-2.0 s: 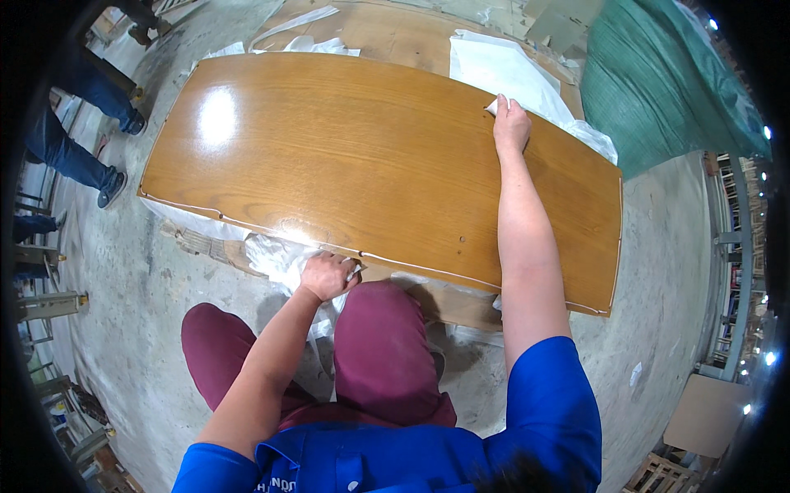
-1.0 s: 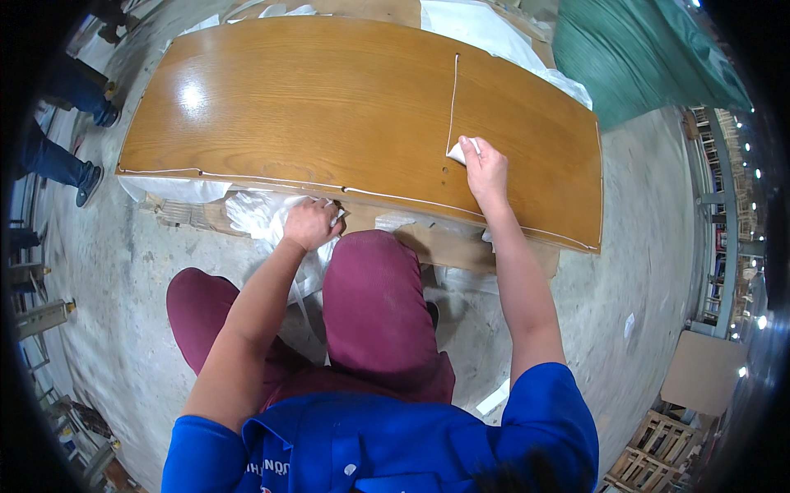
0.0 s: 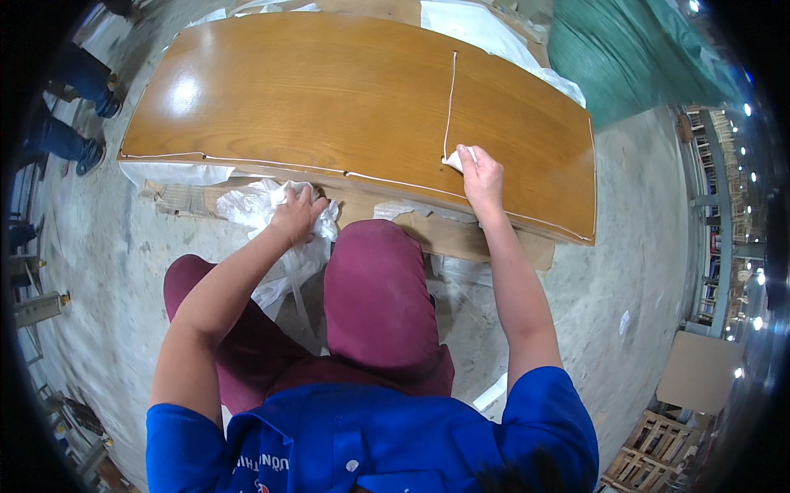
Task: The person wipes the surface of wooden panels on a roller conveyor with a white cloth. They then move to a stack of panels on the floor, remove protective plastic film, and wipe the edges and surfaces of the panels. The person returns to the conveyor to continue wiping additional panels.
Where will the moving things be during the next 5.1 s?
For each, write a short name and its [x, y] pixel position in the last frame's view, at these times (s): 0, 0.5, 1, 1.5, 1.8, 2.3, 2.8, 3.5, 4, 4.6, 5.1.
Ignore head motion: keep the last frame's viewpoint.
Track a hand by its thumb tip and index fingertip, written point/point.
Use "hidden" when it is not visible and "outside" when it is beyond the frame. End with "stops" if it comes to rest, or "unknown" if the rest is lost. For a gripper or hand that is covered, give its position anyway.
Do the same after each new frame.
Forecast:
small white cone-shaped glue bag: [457, 159] [459, 179] [393, 184] [434, 295] [514, 439] [698, 407] [706, 416] [740, 320] [719, 71] hidden hidden
bunch of white protective film: [272, 217] [278, 224] [288, 229] [288, 359] outside [658, 485] hidden hidden hidden [698, 113] [689, 75]
large green woven sack: [632, 57] [632, 57] [632, 57] [632, 57] [632, 57] [632, 57] [632, 57] [632, 57] [632, 57] [666, 55] [678, 43]
left hand: [309, 241]/[322, 201] [310, 237]/[323, 200] [272, 215]/[290, 185] [294, 358]/[309, 326] outside outside/[640, 484] unknown
right hand: [460, 146]/[462, 160] [466, 164]/[467, 171] [409, 156]/[385, 161] [459, 260]/[441, 279] [536, 411]/[517, 433] [701, 392]/[707, 400] [704, 424]/[709, 416] [744, 316]/[743, 312] [721, 84]/[719, 73] unknown

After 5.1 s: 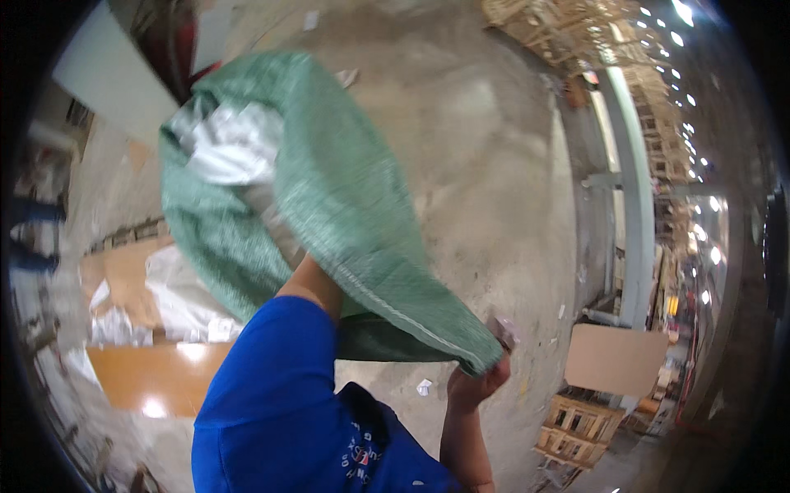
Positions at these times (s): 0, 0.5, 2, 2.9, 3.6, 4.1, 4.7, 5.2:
small white cone-shaped glue bag: [501, 332] [546, 412] outside outside outside outside outside hidden
bunch of white protective film: [327, 263] [267, 237] hidden hidden hidden hidden hidden hidden
large green woven sack: [309, 203] [280, 192] stops
left hand: [366, 182]/[356, 166] [262, 188]/[263, 172] outside outside outside outside outside outside
right hand: [481, 359]/[478, 345] [514, 414]/[533, 406] outside outside outside outside outside unknown

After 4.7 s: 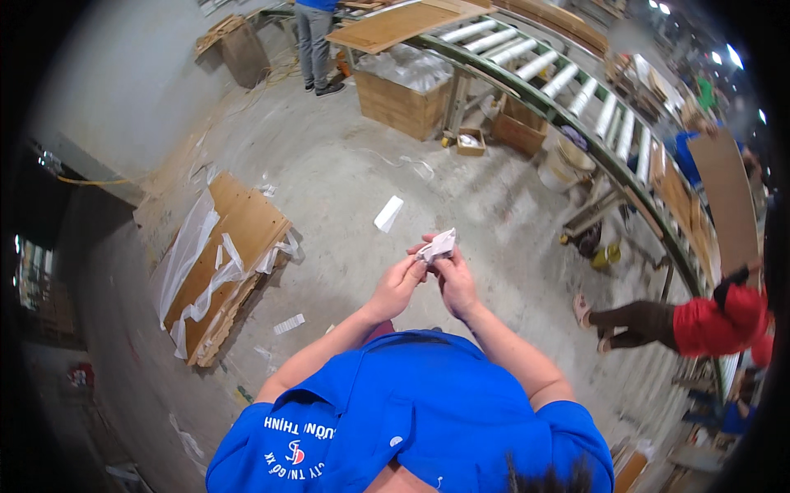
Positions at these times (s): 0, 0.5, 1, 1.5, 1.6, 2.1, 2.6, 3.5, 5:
small white cone-shaped glue bag: [437, 246] [390, 106] [450, 70] [476, 43] [479, 44] [485, 52] [536, 89] [560, 108] [606, 159]
long wooden panel with cross battens and holes: [405, 22] [405, 22] [405, 22] [405, 22] [405, 22] [413, 23] [471, 36] [503, 47] [548, 75]
left hand: [422, 262]/[429, 273] [386, 120]/[397, 124] [425, 86]/[424, 97] [342, 49]/[336, 49] [337, 46]/[331, 57] [353, 50]/[359, 57] [494, 77]/[498, 85] [503, 105]/[514, 103] [486, 38]/[479, 34]
right hand: [437, 257]/[426, 236] [386, 109]/[383, 102] [448, 69]/[449, 67] [484, 42]/[469, 39] [488, 46]/[474, 40] [494, 55]/[481, 48] [543, 91]/[531, 84] [567, 109]/[559, 107] [611, 164]/[609, 158]

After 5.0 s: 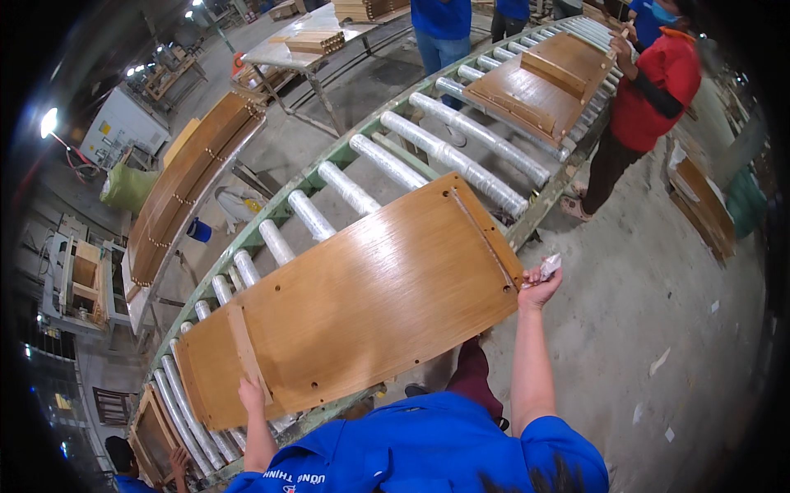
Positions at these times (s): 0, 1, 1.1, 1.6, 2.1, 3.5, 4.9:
small white cone-shaped glue bag: [549, 266] [431, 154] [424, 151] [417, 154] [445, 177] [425, 143] [459, 177]
long wooden panel with cross battens and holes: [352, 302] [360, 248] stops
left hand: [257, 372]/[247, 377] [396, 270]/[387, 254] [395, 270]/[387, 254] [397, 270]/[388, 255] [396, 267]/[390, 253] [403, 272]/[396, 255] [403, 270]/[396, 253]
right hand: [562, 265]/[545, 257] [432, 149]/[430, 154] [424, 146]/[424, 151] [418, 151]/[422, 157] [444, 173]/[449, 180] [423, 134]/[425, 140] [454, 168]/[461, 175]

